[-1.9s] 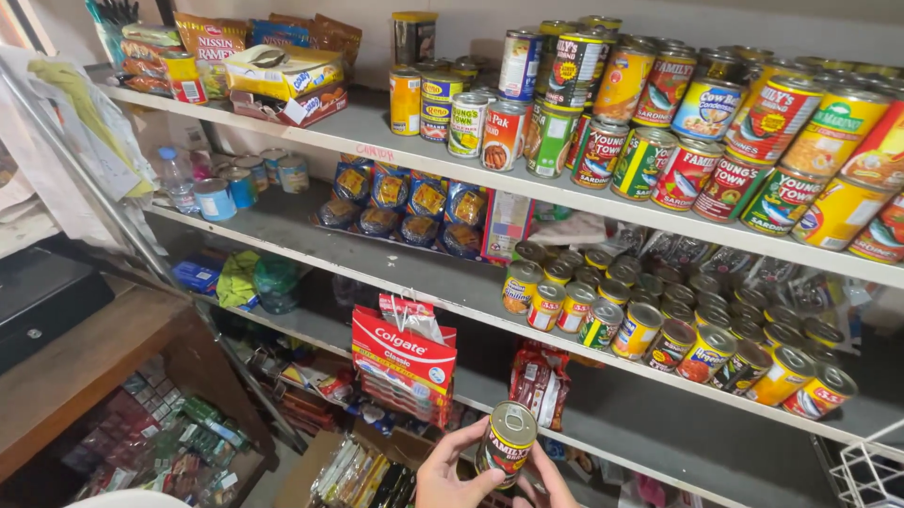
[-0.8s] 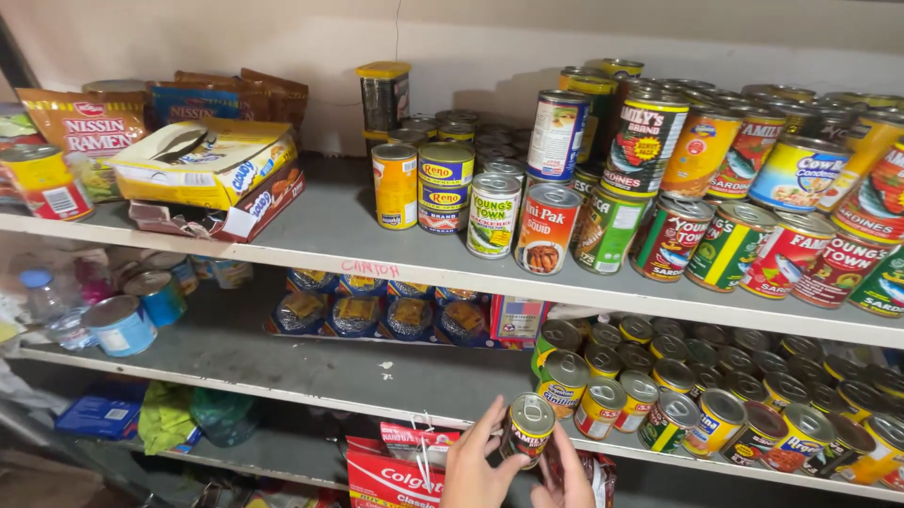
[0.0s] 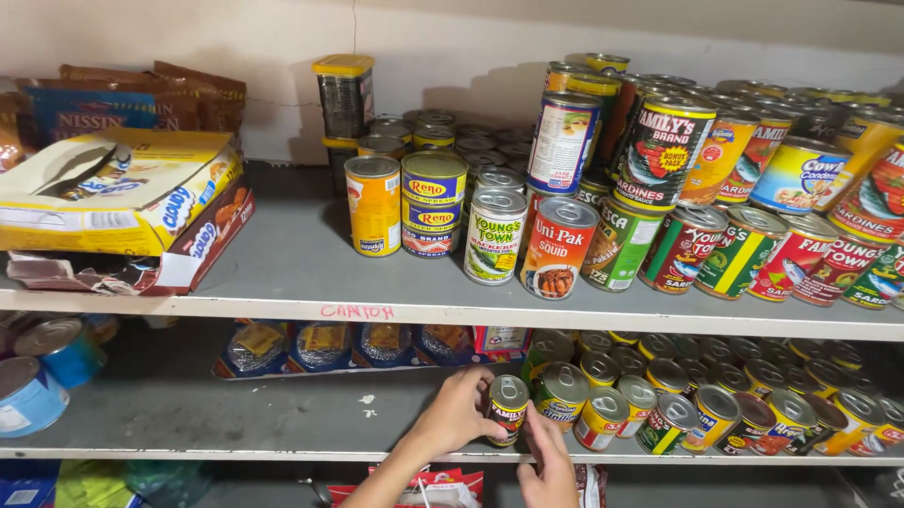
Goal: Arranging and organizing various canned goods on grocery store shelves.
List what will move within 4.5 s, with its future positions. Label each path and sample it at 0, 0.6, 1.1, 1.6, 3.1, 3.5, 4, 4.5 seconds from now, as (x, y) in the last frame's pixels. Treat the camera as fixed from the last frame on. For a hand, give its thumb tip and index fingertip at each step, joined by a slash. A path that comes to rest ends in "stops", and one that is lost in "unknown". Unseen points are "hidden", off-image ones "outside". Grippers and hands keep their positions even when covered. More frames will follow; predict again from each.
black Family's sardine can with pull tab: (506, 409) (508, 396) (512, 386) (513, 379) hidden hidden hidden hidden
left hand: (505, 440)/(496, 390) (506, 421)/(498, 374) (510, 411)/(499, 367) (495, 403)/(488, 366) outside outside outside outside
right hand: (528, 467)/(529, 403) (529, 467)/(528, 412) (522, 458)/(523, 407) (520, 457)/(521, 403) outside outside outside outside

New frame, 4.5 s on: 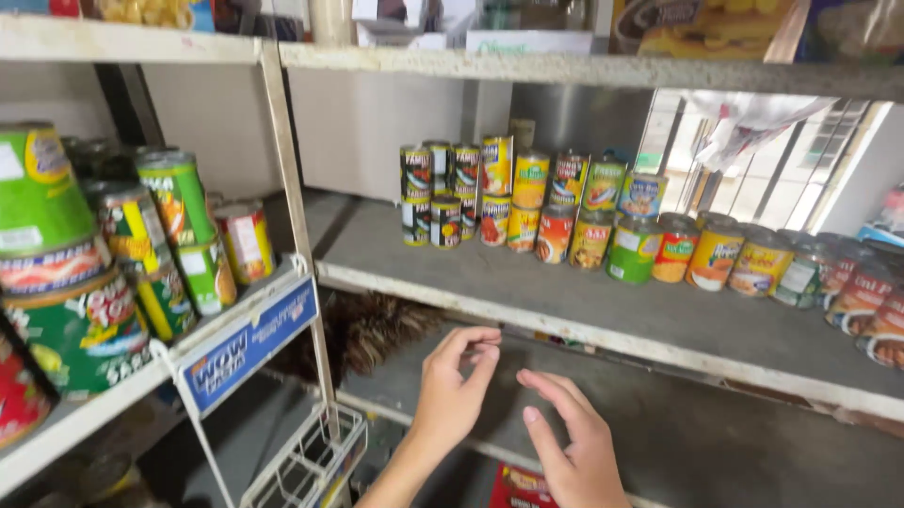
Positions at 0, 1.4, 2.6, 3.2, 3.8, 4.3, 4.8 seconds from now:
dark can with reddish-brown lid: (445, 222) (436, 208) (436, 204) (433, 227) (428, 383) outside outside
left hand: (496, 349)/(497, 332) (439, 227)/(428, 204) (444, 224)/(430, 189) (439, 247)/(417, 209) (443, 408)/(409, 355) outside outside
right hand: (531, 410)/(528, 375) (446, 228)/(442, 185) (438, 211)/(454, 176) (433, 236)/(439, 205) (431, 395)/(429, 342) outside/(351, 505) outside

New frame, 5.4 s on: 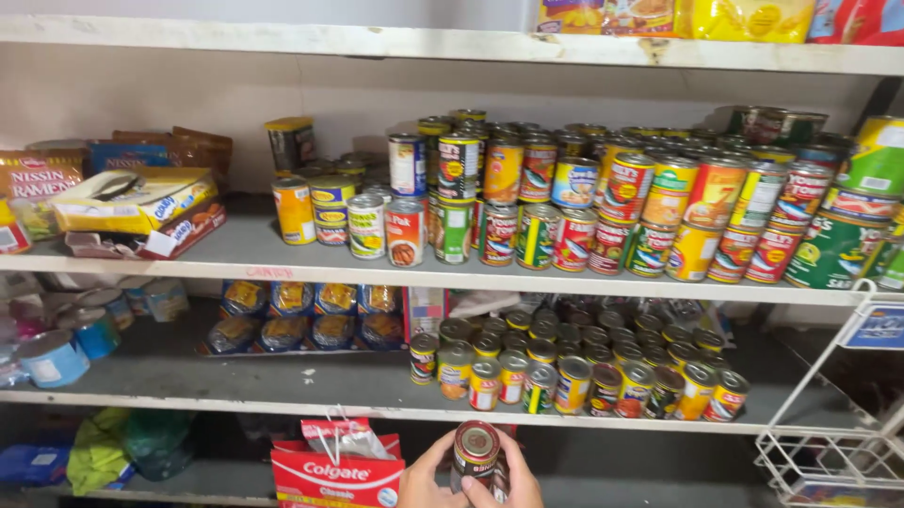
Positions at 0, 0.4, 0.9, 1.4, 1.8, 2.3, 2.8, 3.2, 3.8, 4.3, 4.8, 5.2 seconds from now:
dark can with reddish-brown lid: (476, 459) (433, 434) (429, 387) (423, 369) (421, 360) stops
left hand: (476, 484)/(461, 428) (435, 450)/(423, 404) (425, 403)/(422, 366) (424, 390)/(412, 353) (423, 378)/(410, 340) (431, 380)/(408, 338) (587, 420)/(571, 373) outside outside outside outside outside
right hand: (468, 478)/(487, 426) (429, 452)/(450, 407) (427, 406)/(453, 378) (429, 397)/(443, 375) (429, 410)/(430, 379) (454, 435)/(453, 407) (636, 479)/(649, 451) outside outside outside outside outside

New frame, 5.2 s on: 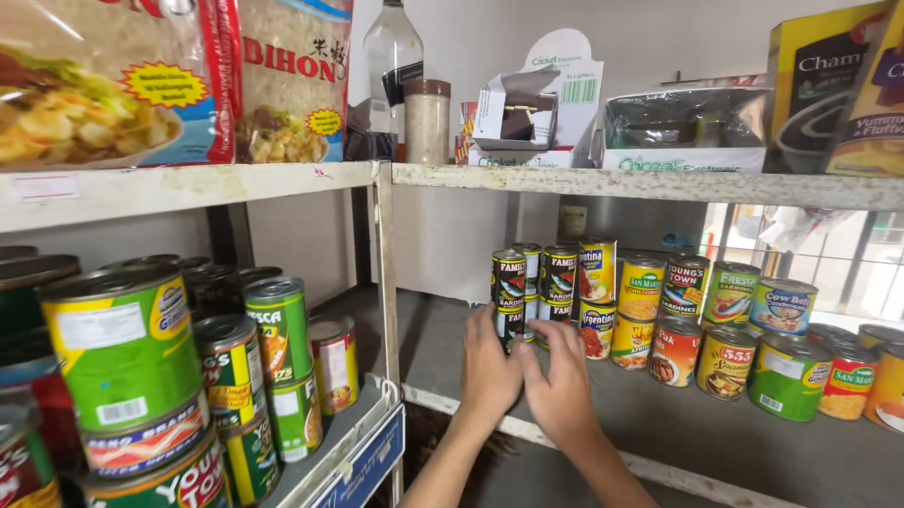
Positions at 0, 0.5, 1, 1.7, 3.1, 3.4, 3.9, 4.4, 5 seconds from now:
black Family's sardine can with pull tab: (508, 278) (508, 278) (508, 278) (504, 283) outside outside hidden hidden hidden
left hand: (518, 338)/(491, 302) (510, 315)/(475, 277) (509, 319)/(471, 280) (506, 320)/(481, 281) outside outside unknown
right hand: (526, 348)/(534, 323) (528, 296)/(543, 273) (521, 310)/(539, 280) (519, 314)/(523, 284) outside outside unknown

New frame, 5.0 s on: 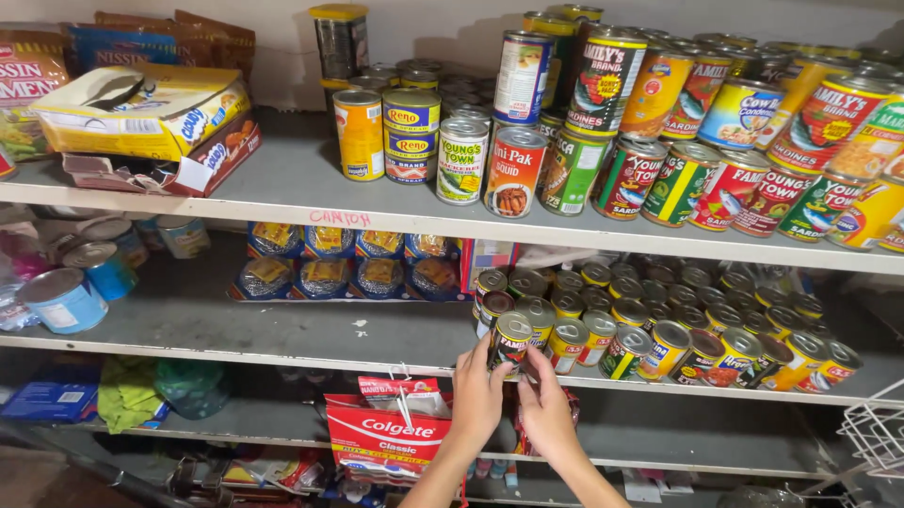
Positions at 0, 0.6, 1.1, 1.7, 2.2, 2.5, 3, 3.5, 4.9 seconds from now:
black Family's sardine can with pull tab: (508, 344) (501, 344) (530, 359) stops
left hand: (507, 366)/(490, 332) (499, 365)/(483, 334) (510, 366)/(489, 327) (791, 461)/(782, 411) outside outside unknown
right hand: (522, 382)/(529, 347) (507, 394)/(522, 348) (530, 403)/(536, 360) (810, 483)/(833, 446) outside outside unknown

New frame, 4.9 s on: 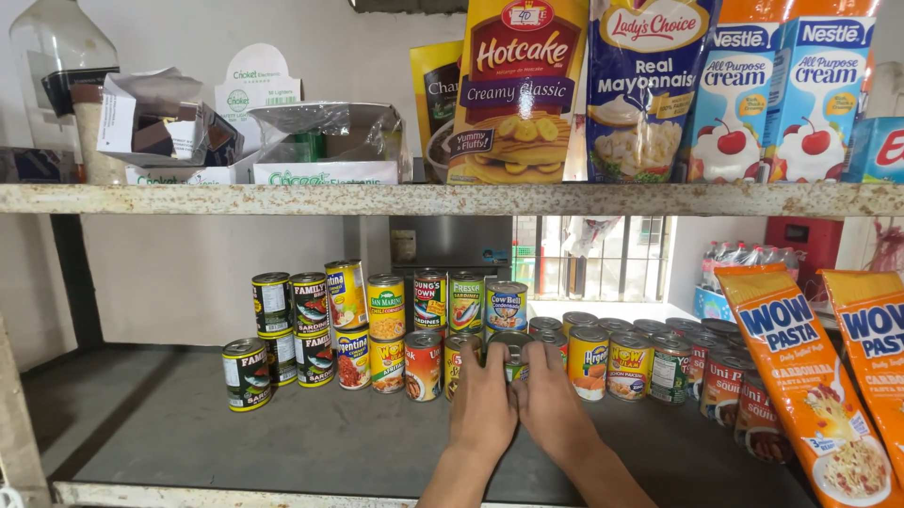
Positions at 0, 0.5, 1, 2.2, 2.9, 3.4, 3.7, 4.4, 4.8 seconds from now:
wide green Argentina giniling can: (510, 363) (506, 353) (471, 348) outside hidden hidden hidden hidden hidden
left hand: (507, 390)/(500, 351) (516, 382)/(470, 318) (511, 373)/(465, 338) unknown
right hand: (518, 386)/(525, 351) (517, 375)/(527, 358) (515, 379)/(537, 331) unknown

